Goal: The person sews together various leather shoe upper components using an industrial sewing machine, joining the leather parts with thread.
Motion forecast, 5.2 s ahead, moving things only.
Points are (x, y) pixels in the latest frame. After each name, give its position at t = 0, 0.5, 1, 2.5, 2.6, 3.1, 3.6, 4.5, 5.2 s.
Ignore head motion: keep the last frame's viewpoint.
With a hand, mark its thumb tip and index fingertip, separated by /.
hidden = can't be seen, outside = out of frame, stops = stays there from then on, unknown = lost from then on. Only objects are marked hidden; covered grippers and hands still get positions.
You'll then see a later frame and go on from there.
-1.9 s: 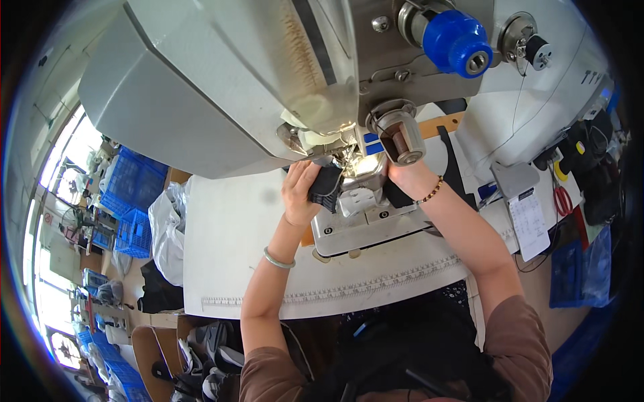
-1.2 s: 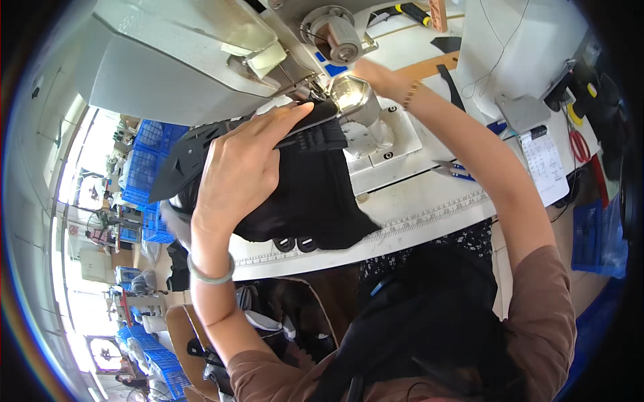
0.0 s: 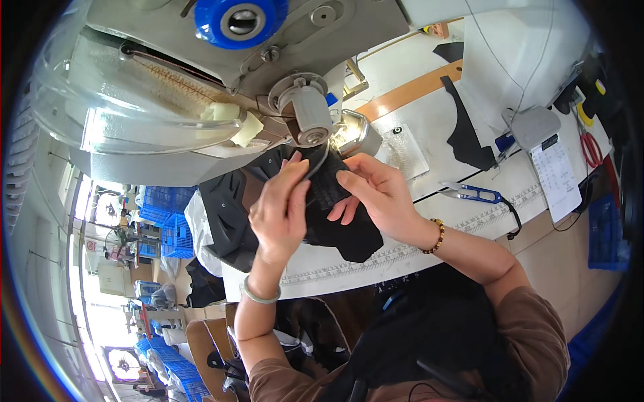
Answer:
black and brown leather boot upper with black lining: (287, 206) (267, 211) (270, 211) (271, 206) (266, 208) (276, 214) (321, 261) (332, 261) (330, 260)
left hand: (307, 183)/(308, 169) (310, 196)/(319, 169) (323, 181)/(322, 171) (308, 181)/(309, 159) (310, 183)/(310, 158) (296, 205)/(302, 160) (325, 205)/(314, 166) (353, 198)/(301, 145) (348, 186)/(300, 145)
right hand: (341, 175)/(332, 178) (334, 164)/(342, 186) (340, 163)/(354, 184) (358, 176)/(351, 165) (353, 182)/(335, 167) (355, 168)/(342, 157) (358, 186)/(361, 184) (343, 162)/(353, 169) (349, 165)/(343, 170)

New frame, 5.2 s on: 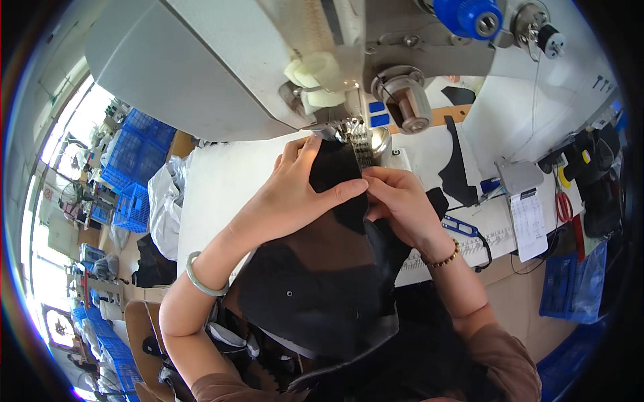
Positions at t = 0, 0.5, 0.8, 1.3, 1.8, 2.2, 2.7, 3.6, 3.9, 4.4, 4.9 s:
black and brown leather boot upper with black lining: (322, 261) (328, 263) (329, 260) (331, 262) (315, 247) (323, 255) (315, 253) (307, 237) (296, 237) (305, 245) (312, 254)
left hand: (361, 191)/(313, 141) (355, 191)/(306, 135) (353, 191)/(308, 130) (352, 194)/(305, 135) (342, 170)/(307, 138) (351, 214)/(293, 142) (335, 209)/(298, 137) (327, 190)/(300, 141) (322, 175)/(304, 151) (328, 169)/(311, 155) (333, 166)/(307, 147)
right hand: (365, 172)/(353, 175) (368, 175)/(358, 177) (371, 183)/(363, 188) (368, 185)/(367, 192) (360, 166)/(360, 177) (369, 179)/(366, 189) (359, 185)/(362, 191) (351, 170)/(359, 179) (348, 157)/(361, 165) (363, 167)/(379, 173) (375, 179)/(388, 189)

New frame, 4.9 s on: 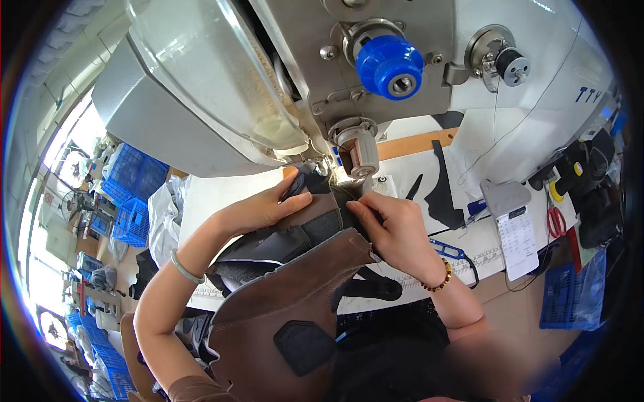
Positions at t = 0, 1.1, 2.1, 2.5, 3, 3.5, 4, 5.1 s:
black and brown leather boot upper with black lining: (297, 276) (376, 247) (365, 277) (362, 276) (369, 276) (368, 275) (337, 279) (285, 254)
left hand: (316, 196)/(296, 176) (338, 298)/(366, 227) (352, 292)/(335, 228) (336, 302)/(364, 257) (345, 299)/(352, 253) (342, 288)/(354, 244) (313, 278)/(330, 242) (260, 250)/(276, 221)
right hand: (354, 208)/(367, 217) (365, 154)/(371, 162) (357, 221)/(366, 199) (368, 173)/(395, 186) (357, 168)/(368, 179) (360, 159)/(368, 174) (363, 166)/(364, 178) (363, 172)/(371, 193)

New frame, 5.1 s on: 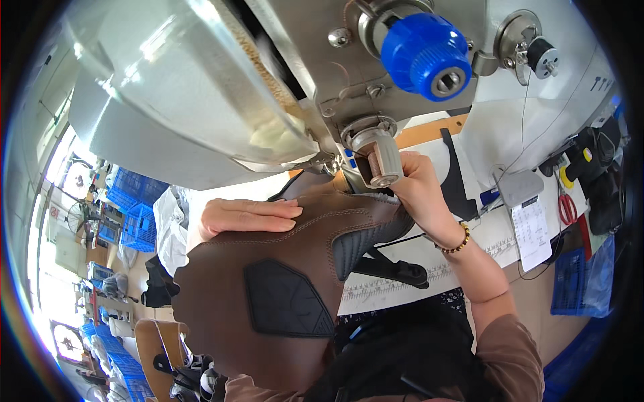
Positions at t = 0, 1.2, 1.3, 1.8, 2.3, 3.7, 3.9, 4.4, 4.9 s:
black and brown leather boot upper with black lining: (297, 261) (296, 310) (281, 314) (198, 291) (182, 296) hidden hidden hidden hidden
left hand: (270, 260)/(285, 227) (220, 315)/(227, 297) (234, 293)/(232, 264) (134, 288)/(143, 286) (148, 307)/(143, 293) (160, 275)/(164, 274) (174, 290)/(175, 292) (174, 292)/(166, 297) (159, 277)/(156, 278)
right hand: (374, 168)/(383, 189) (302, 292)/(326, 302) (292, 309)/(314, 317) (230, 337)/(220, 324) (215, 346)/(203, 329) (242, 285)/(228, 279) (225, 282)/(215, 272) (223, 296)/(210, 286) (222, 298)/(209, 287)

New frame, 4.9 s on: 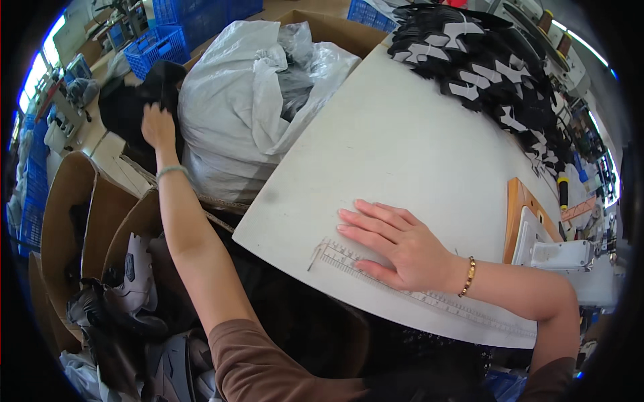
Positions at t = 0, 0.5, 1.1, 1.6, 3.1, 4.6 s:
brown leather boot upper with ribbed panel and straps: (141, 104) (434, 34) (497, 271) (516, 276) (554, 292) (571, 291)
left hand: (163, 109)/(157, 107) (426, 86)/(411, 56) (474, 346)/(485, 333) (504, 339)/(527, 317) (577, 225)/(563, 224) (621, 197)/(623, 194)
right hand: (362, 266)/(347, 231) (392, 271)/(390, 249) (513, 291)/(502, 280) (523, 288)/(509, 278) (582, 278)/(577, 277) (581, 278)/(577, 282)

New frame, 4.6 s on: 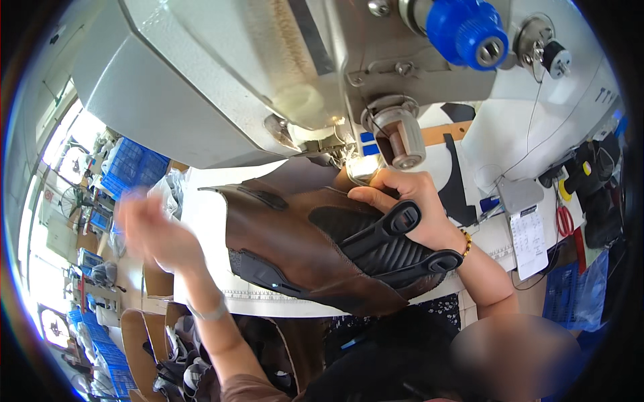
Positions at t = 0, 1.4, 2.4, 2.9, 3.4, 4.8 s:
brown leather boot upper with ribbed panel and straps: (327, 236) (314, 236) (317, 237) (312, 225) (306, 220) (307, 207)
left hand: (150, 202)/(148, 195) (340, 284)/(310, 277) (238, 214)/(234, 189) (237, 178)/(240, 161) (233, 145)/(249, 131) (319, 235)/(339, 203)
right hand: (358, 198)/(375, 201) (358, 193)/(367, 213) (344, 220)/(359, 222) (345, 213)/(347, 203) (345, 226)/(342, 226) (362, 223)/(360, 217)

